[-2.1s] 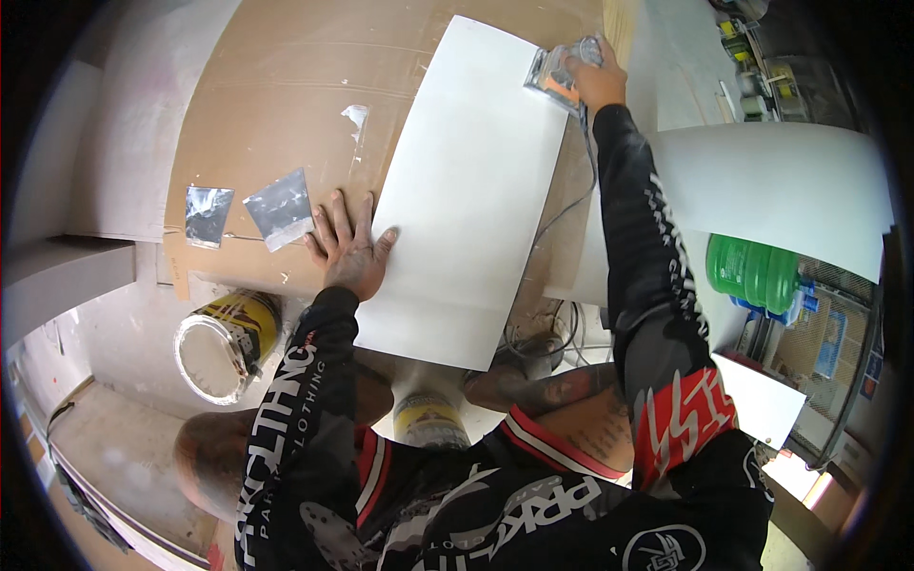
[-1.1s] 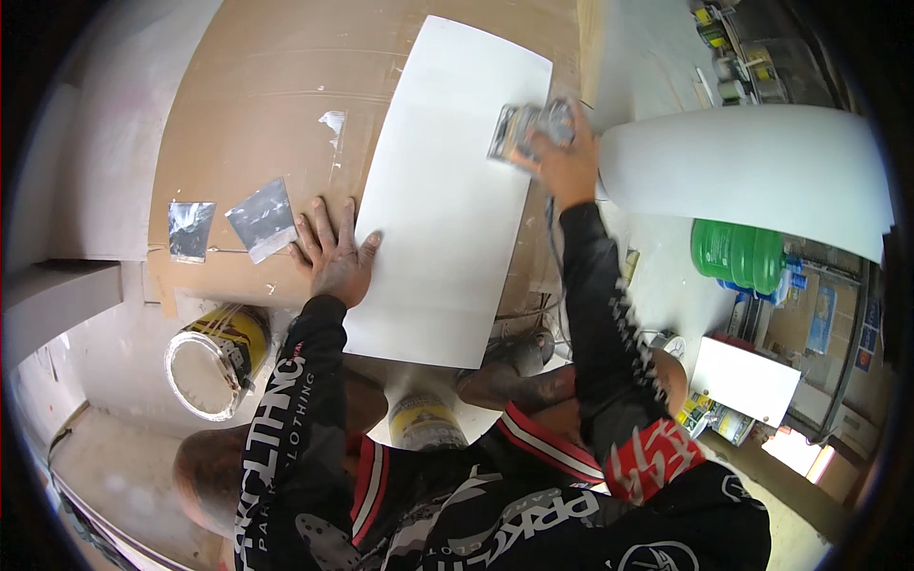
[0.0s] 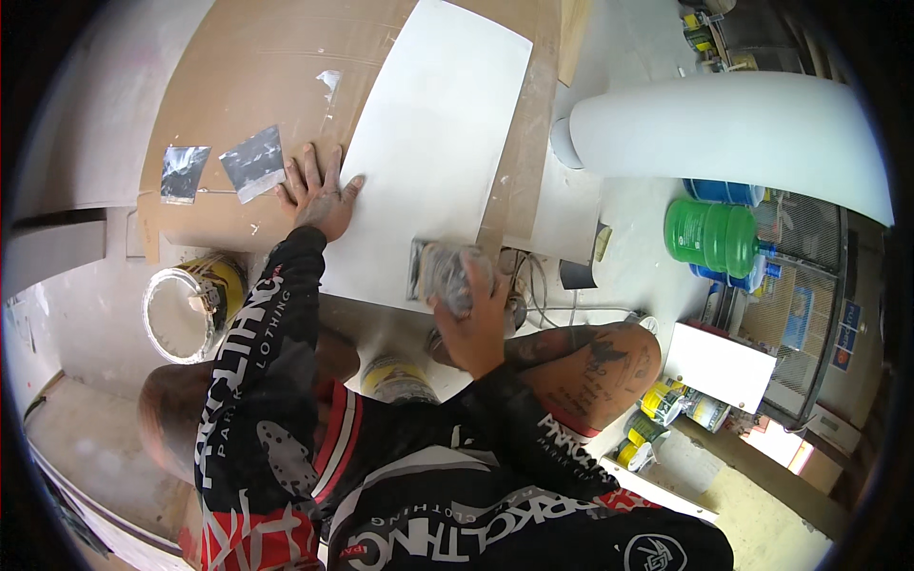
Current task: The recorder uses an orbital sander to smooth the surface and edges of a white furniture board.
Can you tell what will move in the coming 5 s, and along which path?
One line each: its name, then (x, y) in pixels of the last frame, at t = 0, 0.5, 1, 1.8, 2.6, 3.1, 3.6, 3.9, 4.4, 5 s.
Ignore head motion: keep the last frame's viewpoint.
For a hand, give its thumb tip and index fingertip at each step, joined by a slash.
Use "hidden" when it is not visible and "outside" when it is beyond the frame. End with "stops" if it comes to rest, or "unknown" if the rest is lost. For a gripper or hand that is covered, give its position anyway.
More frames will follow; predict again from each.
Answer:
grey and orange orbital sander: (447, 274) (463, 116) (449, 122) (413, 99) (380, 94) (350, 215) (457, 203) (355, 239) (382, 278) (452, 293)
right hand: (438, 299)/(467, 252) (460, 121)/(498, 82) (441, 133)/(475, 86) (407, 99)/(439, 53) (370, 98)/(399, 44) (351, 235)/(362, 170) (451, 212)/(492, 164) (366, 259)/(390, 200) (388, 302)/(406, 246) (441, 311)/(478, 264)

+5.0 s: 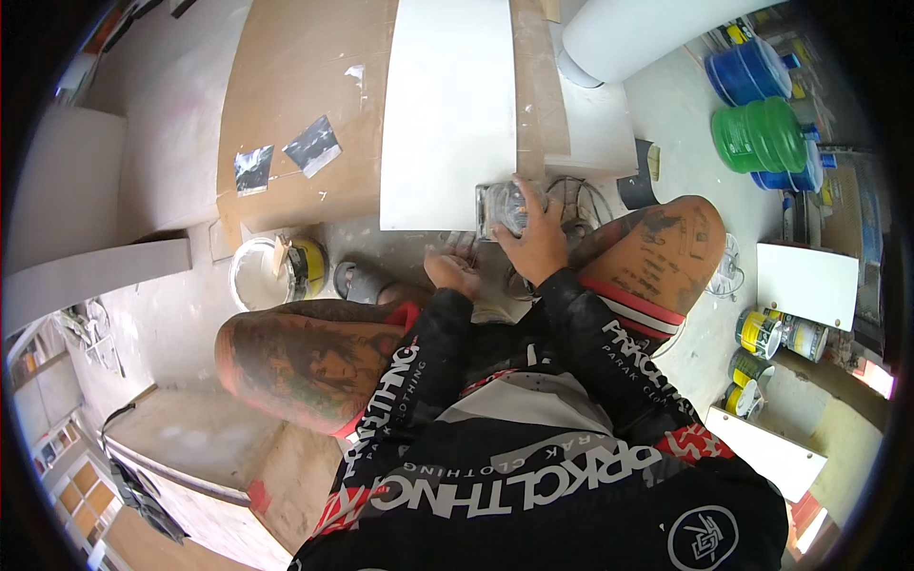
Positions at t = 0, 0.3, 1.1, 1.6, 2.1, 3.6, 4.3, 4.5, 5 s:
grey and orange orbital sander: (503, 208) (499, 204) (427, 191) (409, 206) (413, 206) (468, 204) (448, 208) (496, 208) (510, 148)
left hand: (425, 244)/(456, 228) (426, 246)/(458, 230) (431, 249)/(456, 231) (448, 238)/(462, 225) (457, 232)/(465, 220) (429, 244)/(451, 230) stops
right hand: (498, 229)/(518, 176) (494, 224)/(515, 174) (422, 218)/(422, 162) (408, 225)/(405, 171) (414, 226)/(414, 171) (465, 226)/(478, 174) (436, 237)/(441, 185) (484, 230)/(505, 181) (507, 163)/(526, 118)

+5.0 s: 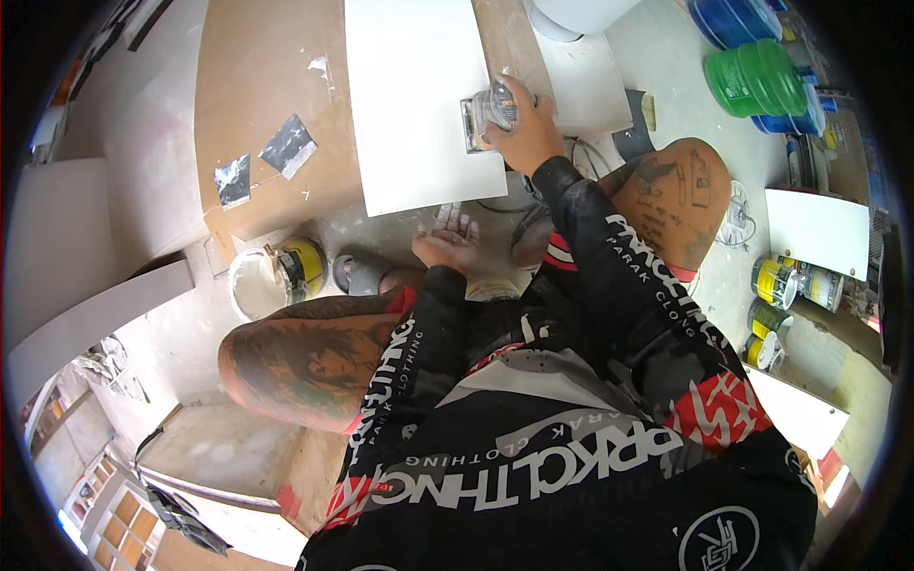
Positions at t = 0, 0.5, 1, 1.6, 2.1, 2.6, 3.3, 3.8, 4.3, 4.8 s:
grey and orange orbital sander: (490, 116) (492, 182) (477, 105) (430, 167) (433, 57) (452, 81) (433, 30) (422, 15) (413, 162) (394, 80)
left hand: (418, 224)/(448, 202) (417, 222)/(447, 202) (416, 216)/(443, 201) (410, 219)/(442, 209) (411, 214)/(439, 208) (398, 216)/(438, 206) (428, 199)/(450, 200) (405, 217)/(439, 203) (414, 223)/(447, 202) (417, 211)/(449, 197)
right hand: (489, 131)/(502, 82) (500, 200)/(506, 147) (477, 114)/(488, 64) (434, 191)/(421, 136) (433, 59)/(441, 15) (450, 94)/(455, 42) (428, 33)/outside (412, 18)/outside (417, 184)/(411, 126) (395, 93)/(396, 41)

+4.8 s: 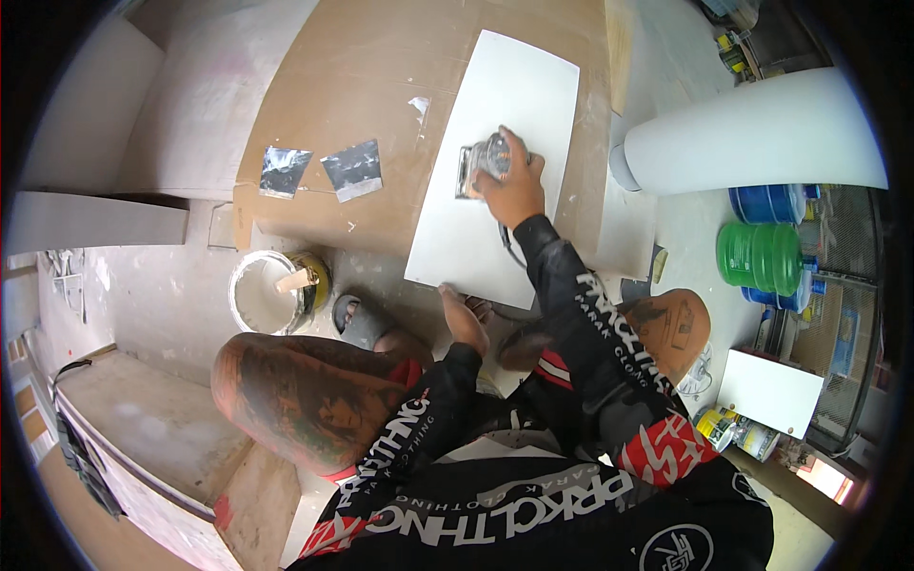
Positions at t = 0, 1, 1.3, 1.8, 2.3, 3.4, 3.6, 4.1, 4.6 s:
grey and orange orbital sander: (484, 164) (534, 49) (555, 67) (480, 115) (451, 254) (563, 69) (574, 68) (551, 117) (525, 231)
left hand: (439, 286)/(471, 284) (467, 289)/(485, 298) (458, 288)/(479, 299) (456, 285)/(476, 288) (435, 298)/(466, 281) (468, 286)/(484, 297) (465, 290)/(480, 299) (457, 281)/(475, 286) (443, 269)/(463, 276)
right hand: (479, 176)/(504, 129) (525, 35)/(552, 13) (549, 48)/(581, 36) (480, 123)/(496, 76) (448, 276)/(456, 220) (557, 55)/(586, 36) (568, 54)/(596, 40) (551, 122)/(570, 87) (519, 250)/(542, 206)

